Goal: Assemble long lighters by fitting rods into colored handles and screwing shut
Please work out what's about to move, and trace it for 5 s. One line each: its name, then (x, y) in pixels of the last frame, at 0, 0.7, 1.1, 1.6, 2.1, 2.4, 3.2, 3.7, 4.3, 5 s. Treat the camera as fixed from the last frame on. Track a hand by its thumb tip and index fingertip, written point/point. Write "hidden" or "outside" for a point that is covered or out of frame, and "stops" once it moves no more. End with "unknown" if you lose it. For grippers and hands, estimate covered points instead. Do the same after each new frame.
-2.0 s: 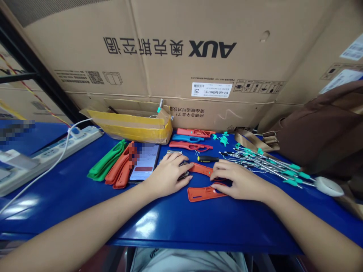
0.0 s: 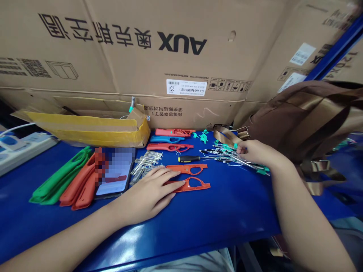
orange lighter handle half, inner side up: (187, 186) (183, 188) (176, 187) stops
metal rod with teal tip and wires: (237, 158) (231, 166) (230, 170) (218, 175) (212, 177) (211, 175) (214, 180) (213, 179) (211, 179) (207, 181)
left hand: (172, 193)/(186, 185) (172, 196)/(183, 191) (168, 175)/(161, 167) (172, 180)/(174, 180) (170, 188)/(176, 182) (169, 186)/(175, 182) (169, 186)/(177, 184) (170, 186)/(178, 183) (170, 185)/(175, 184) (170, 183)/(174, 184)
right hand: (242, 156)/(239, 155) (203, 155)/(202, 157) (196, 167)/(196, 168) (199, 173)/(196, 176) (198, 179)/(203, 179) (198, 178)/(198, 178) (202, 183)/(199, 185) (203, 183)/(200, 186) (194, 182)/(195, 185) (195, 184)/(200, 187)

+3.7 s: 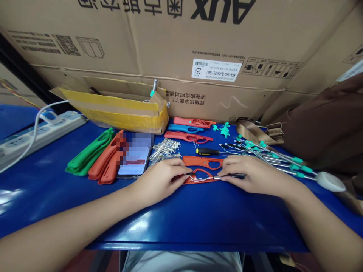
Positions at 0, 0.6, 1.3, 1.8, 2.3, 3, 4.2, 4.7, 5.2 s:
metal rod with teal tip and wires: (236, 177) (233, 176) (227, 177) (224, 180) (226, 177) stops
right hand: (223, 179)/(218, 181) (213, 176)/(214, 179) (213, 178)/(219, 182) (207, 181)/(203, 177) (201, 185)/(194, 182) (199, 181)/(196, 182) (198, 184)/(196, 182) (202, 176)/(203, 177) (198, 183)/(194, 180)

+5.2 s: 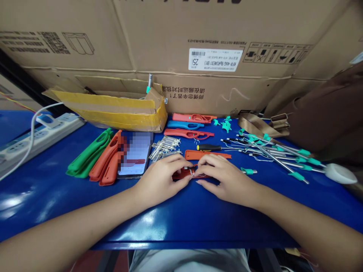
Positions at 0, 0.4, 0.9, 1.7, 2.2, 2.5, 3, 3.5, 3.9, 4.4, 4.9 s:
right hand: (200, 180)/(195, 178) (200, 176)/(201, 177) (210, 180)/(208, 177) (218, 175)/(219, 177) (213, 171)/(215, 173) (213, 174)/(217, 178) (211, 175)/(211, 175) (204, 181)/(204, 182) (210, 176)/(210, 176) (209, 178)/(203, 178) (204, 177)/(205, 180)

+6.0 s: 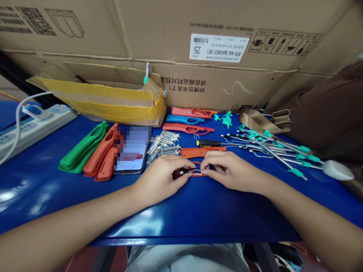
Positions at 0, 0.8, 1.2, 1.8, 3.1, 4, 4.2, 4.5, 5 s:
left hand: (188, 173)/(197, 172) (190, 172)/(201, 172) (190, 173)/(200, 172) (193, 175)/(199, 172) (187, 176)/(193, 178) (190, 175)/(199, 175) (189, 175)/(199, 174) (191, 174)/(198, 174) (185, 173)/(194, 170)
right hand: (204, 171)/(202, 175) (208, 172)/(201, 172) (206, 173)/(199, 176) (202, 175)/(199, 176) (205, 175)/(216, 177) (203, 174)/(200, 178) (203, 175)/(199, 177) (202, 174)/(198, 178) (202, 173)/(193, 178)

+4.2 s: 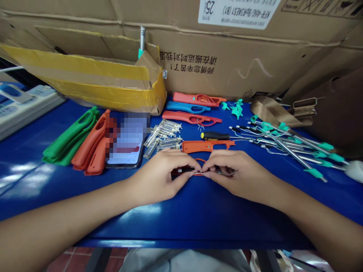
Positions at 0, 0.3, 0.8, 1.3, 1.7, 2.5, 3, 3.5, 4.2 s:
left hand: (192, 172)/(203, 172) (194, 172)/(202, 172) (186, 170)/(197, 167) (187, 167)/(196, 170) (188, 169)/(195, 169) (193, 177)/(201, 177) (194, 178)/(204, 180) (193, 178)/(203, 180) (194, 177)/(201, 181)
right hand: (207, 172)/(202, 175) (206, 172)/(201, 175) (206, 171)/(196, 175) (207, 177)/(199, 179) (208, 171)/(204, 176) (206, 173)/(206, 176) (206, 173)/(206, 178) (210, 174)/(208, 178) (211, 173)/(210, 180)

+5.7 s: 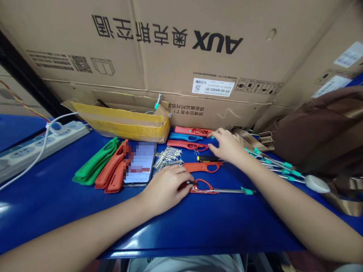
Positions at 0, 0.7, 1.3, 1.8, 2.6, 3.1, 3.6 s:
teal plastic trigger: hidden (221, 137) (207, 169) (201, 183) (199, 178) (201, 185) (199, 185)
left hand: (190, 185)/(194, 184) (190, 184)/(194, 184) (195, 179)/(197, 164) (197, 181)/(198, 179) (196, 176)/(195, 179) (191, 183)/(193, 185) (191, 184)/(194, 187)
right hand: (210, 144)/(208, 138) (217, 139)/(218, 135) (207, 167)/(205, 163) (204, 182)/(203, 170) (204, 181)/(202, 185) (208, 186)/(207, 193) (206, 186)/(204, 192)

